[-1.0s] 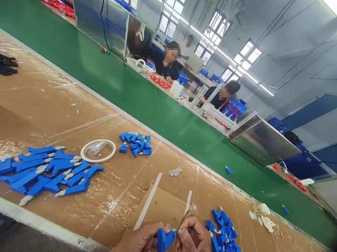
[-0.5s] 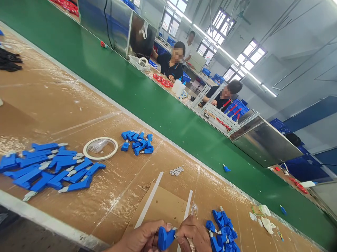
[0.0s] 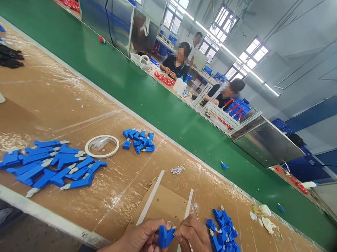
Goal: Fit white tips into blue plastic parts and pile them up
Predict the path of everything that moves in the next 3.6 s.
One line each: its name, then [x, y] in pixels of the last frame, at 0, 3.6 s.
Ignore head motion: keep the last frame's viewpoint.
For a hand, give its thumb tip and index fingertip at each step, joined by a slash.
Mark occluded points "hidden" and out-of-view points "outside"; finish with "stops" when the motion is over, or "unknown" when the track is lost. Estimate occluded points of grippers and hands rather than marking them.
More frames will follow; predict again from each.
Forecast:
blue plastic part with white tip: [165, 237] [169, 202]
left hand: [173, 220]/[167, 235] [165, 199]/[162, 192]
right hand: [178, 233]/[171, 237] [185, 222]/[189, 205]

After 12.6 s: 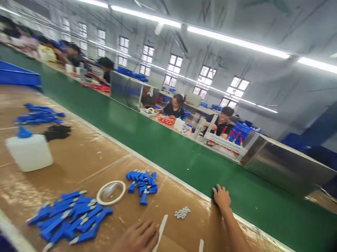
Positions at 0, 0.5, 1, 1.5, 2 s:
blue plastic part with white tip: [215, 190] [202, 208] outside outside outside
right hand: [212, 189]/[214, 186] [202, 199]/[200, 200] outside outside outside

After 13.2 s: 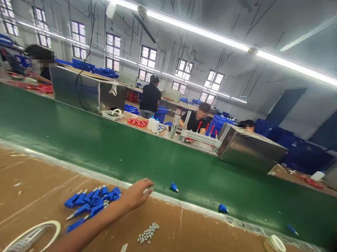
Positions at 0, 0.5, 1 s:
blue plastic part with white tip: [174, 187] [170, 184] outside
left hand: [148, 188]/[152, 186] [174, 186]/[172, 183] outside

